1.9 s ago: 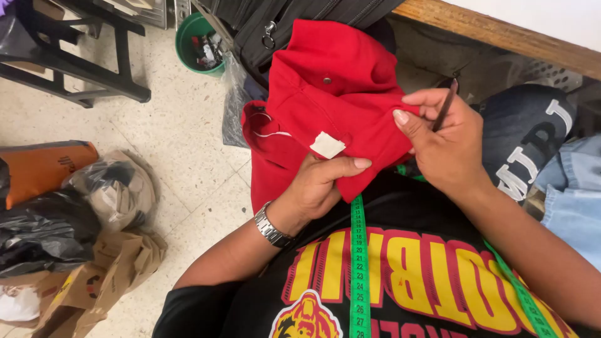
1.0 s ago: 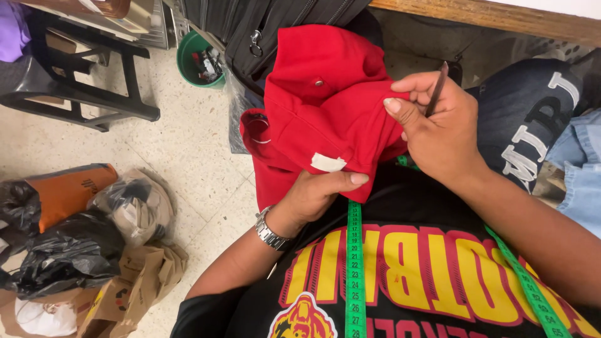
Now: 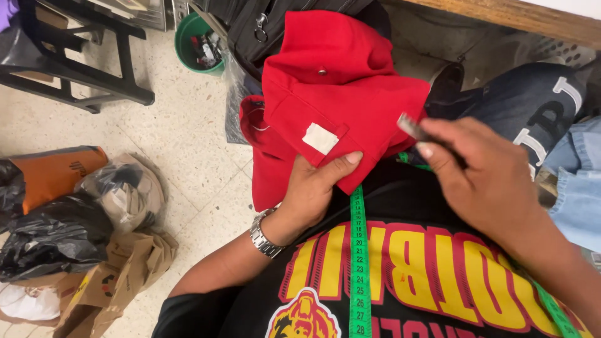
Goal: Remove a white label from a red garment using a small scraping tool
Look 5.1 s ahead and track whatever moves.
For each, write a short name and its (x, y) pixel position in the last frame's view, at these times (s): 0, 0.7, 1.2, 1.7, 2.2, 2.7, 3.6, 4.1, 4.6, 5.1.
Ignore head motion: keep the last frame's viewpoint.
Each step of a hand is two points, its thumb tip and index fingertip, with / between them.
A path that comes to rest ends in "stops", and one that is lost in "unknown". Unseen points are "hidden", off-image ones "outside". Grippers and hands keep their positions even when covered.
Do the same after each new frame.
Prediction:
red garment: (327, 101) (327, 102) (328, 101) (334, 102) (334, 102) (333, 102) (334, 104) (336, 104) (348, 105) (348, 109)
small metal scraping blade: (421, 134) (387, 156) (386, 156) (389, 158) (388, 157) (395, 153) (389, 157) (392, 161) (408, 179) (411, 177)
left hand: (357, 157)/(348, 126) (361, 160)/(358, 134) (361, 156)/(362, 133) (370, 155)/(370, 137) (373, 156)/(372, 136) (370, 147)/(369, 126) (371, 147)/(370, 130) (374, 149)/(372, 130) (391, 168)/(384, 173) (393, 165)/(397, 156)
right hand: (426, 148)/(424, 121) (395, 169)/(389, 148) (394, 170)/(390, 149) (399, 172)/(396, 151) (401, 172)/(392, 153) (407, 172)/(402, 147) (400, 172)/(397, 152) (402, 178)/(400, 160) (444, 193)/(412, 175) (443, 177)/(412, 170)

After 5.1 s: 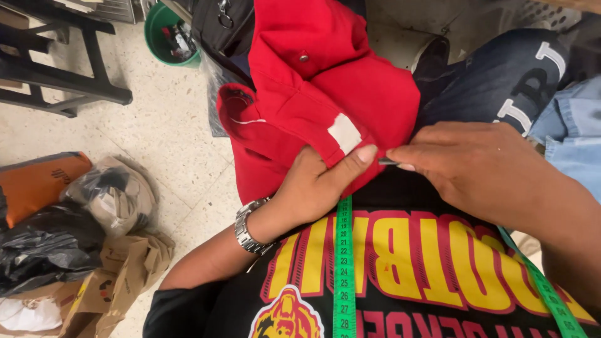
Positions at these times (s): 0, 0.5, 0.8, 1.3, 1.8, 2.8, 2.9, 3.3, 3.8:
red garment: (317, 96) (316, 109) (315, 110) (315, 110) (311, 105) (315, 100) stops
small metal scraping blade: (391, 162) (391, 174) (390, 183) (390, 183) (385, 178) (390, 155) (411, 138) (388, 160) (389, 158)
left hand: (368, 153)/(374, 142) (374, 160)/(364, 171) (374, 161)/(362, 173) (376, 158)/(356, 174) (365, 195)/(347, 194) (361, 169)/(372, 153) (358, 168)/(366, 154) (359, 161)/(367, 139) (363, 161)/(371, 144)
right hand: (424, 160)/(392, 155) (414, 179)/(384, 168) (414, 191)/(382, 172) (410, 196)/(386, 173) (403, 188)/(383, 166) (405, 179)/(389, 146) (427, 161)/(422, 130) (401, 182)/(394, 151) (401, 179)/(397, 151)

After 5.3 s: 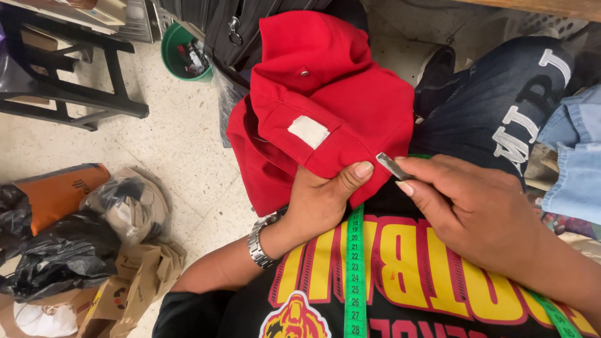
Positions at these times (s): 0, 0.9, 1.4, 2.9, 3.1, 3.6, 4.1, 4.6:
red garment: (317, 108) (319, 107) (328, 108) (329, 124) (330, 123) (327, 123) (325, 123) (323, 108)
small metal scraping blade: (393, 167) (388, 168) (403, 177) (412, 201) (407, 198) (406, 202) (404, 208) (402, 197)
left hand: (367, 166)/(376, 153) (370, 166)/(377, 151) (389, 175)/(396, 158) (399, 173)/(378, 197) (396, 172)/(375, 195) (391, 171)/(368, 194) (387, 164)/(366, 188) (362, 193)/(357, 156)
right hand: (406, 188)/(399, 159) (400, 190)/(395, 162) (448, 178)/(407, 166) (431, 215)/(408, 190) (420, 212)/(401, 188) (419, 219)/(400, 193) (422, 220)/(400, 203) (394, 172)/(409, 167)

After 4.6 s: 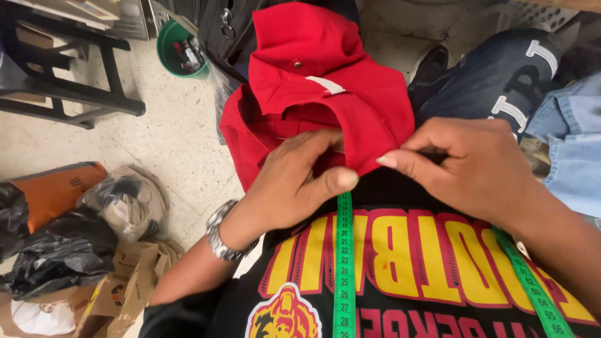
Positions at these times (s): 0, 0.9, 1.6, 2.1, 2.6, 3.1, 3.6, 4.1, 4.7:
red garment: (315, 96) (324, 107) (320, 115) (317, 118) stops
small metal scraping blade: (394, 185) (391, 163) (385, 167) (380, 171) (379, 171) (380, 171) (379, 176) stops
left hand: (352, 176)/(349, 144) (363, 173)/(371, 133) (359, 181)/(361, 134) (363, 194)/(357, 136) (366, 184)/(359, 133) (370, 182)/(359, 129) (370, 182)/(357, 130) (364, 178)/(354, 130) (371, 185)/(356, 130)
right hand: (385, 159)/(400, 155) (396, 165)/(386, 160) (398, 173)/(380, 163) (390, 181)/(375, 169) (390, 182)/(374, 171) (391, 181)/(374, 167) (388, 188)/(373, 174) (403, 187)/(384, 178) (391, 188)/(374, 177)

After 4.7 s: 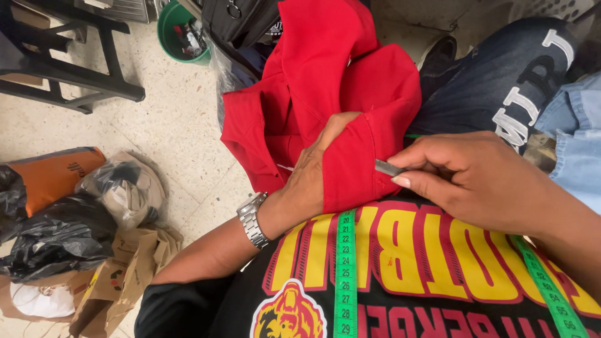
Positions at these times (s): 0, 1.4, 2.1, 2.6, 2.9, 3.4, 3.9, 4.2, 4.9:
red garment: (321, 103) (321, 101) (323, 106) (326, 111) (328, 109) (330, 110) (321, 92) (317, 78) (323, 93)
small metal scraping blade: (391, 169) (392, 187) (406, 152) (414, 102) (416, 101) (419, 100) (423, 99) (436, 98) (466, 94)
left hand: (378, 175)/(364, 118) (375, 165)/(362, 111) (370, 167)/(363, 112) (367, 167)/(366, 110) (375, 167)/(377, 109) (378, 174)/(381, 105) (372, 138)/(366, 76) (386, 137)/(375, 74) (355, 134)/(365, 117)
right hand: (399, 179)/(381, 167) (414, 198)/(395, 189) (428, 164)/(422, 156) (434, 108)/(438, 111) (452, 81)/(461, 95) (483, 46)/(484, 42) (435, 108)/(436, 104) (384, 134)/(380, 130) (426, 96)/(428, 101)

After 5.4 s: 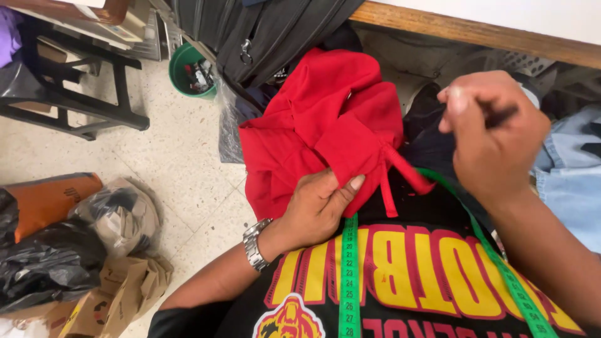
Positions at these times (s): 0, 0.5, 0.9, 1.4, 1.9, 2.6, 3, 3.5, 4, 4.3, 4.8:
small metal scraping blade: (501, 116) (499, 120) (498, 123) (497, 127) (430, 147) (433, 137) (420, 141) (411, 151) (388, 172) (376, 184) (416, 178)
left hand: (358, 184)/(356, 188) (361, 183)/(361, 180) (360, 185)/(352, 193) (361, 186)/(353, 193) (355, 166)/(350, 138) (380, 176)/(374, 162) (362, 167)/(357, 136) (355, 167)/(355, 142) (351, 166)/(348, 158) (340, 165)/(337, 177) (344, 160)/(356, 175)
right hand: (462, 88)/(449, 117) (432, 155)/(441, 148) (393, 150)/(390, 139) (474, 120)/(473, 99) (383, 164)/(381, 142) (395, 130)/(382, 129) (378, 159)/(371, 138) (379, 164)/(370, 141) (364, 169)/(349, 142) (358, 182)/(337, 148) (385, 193)/(390, 142)

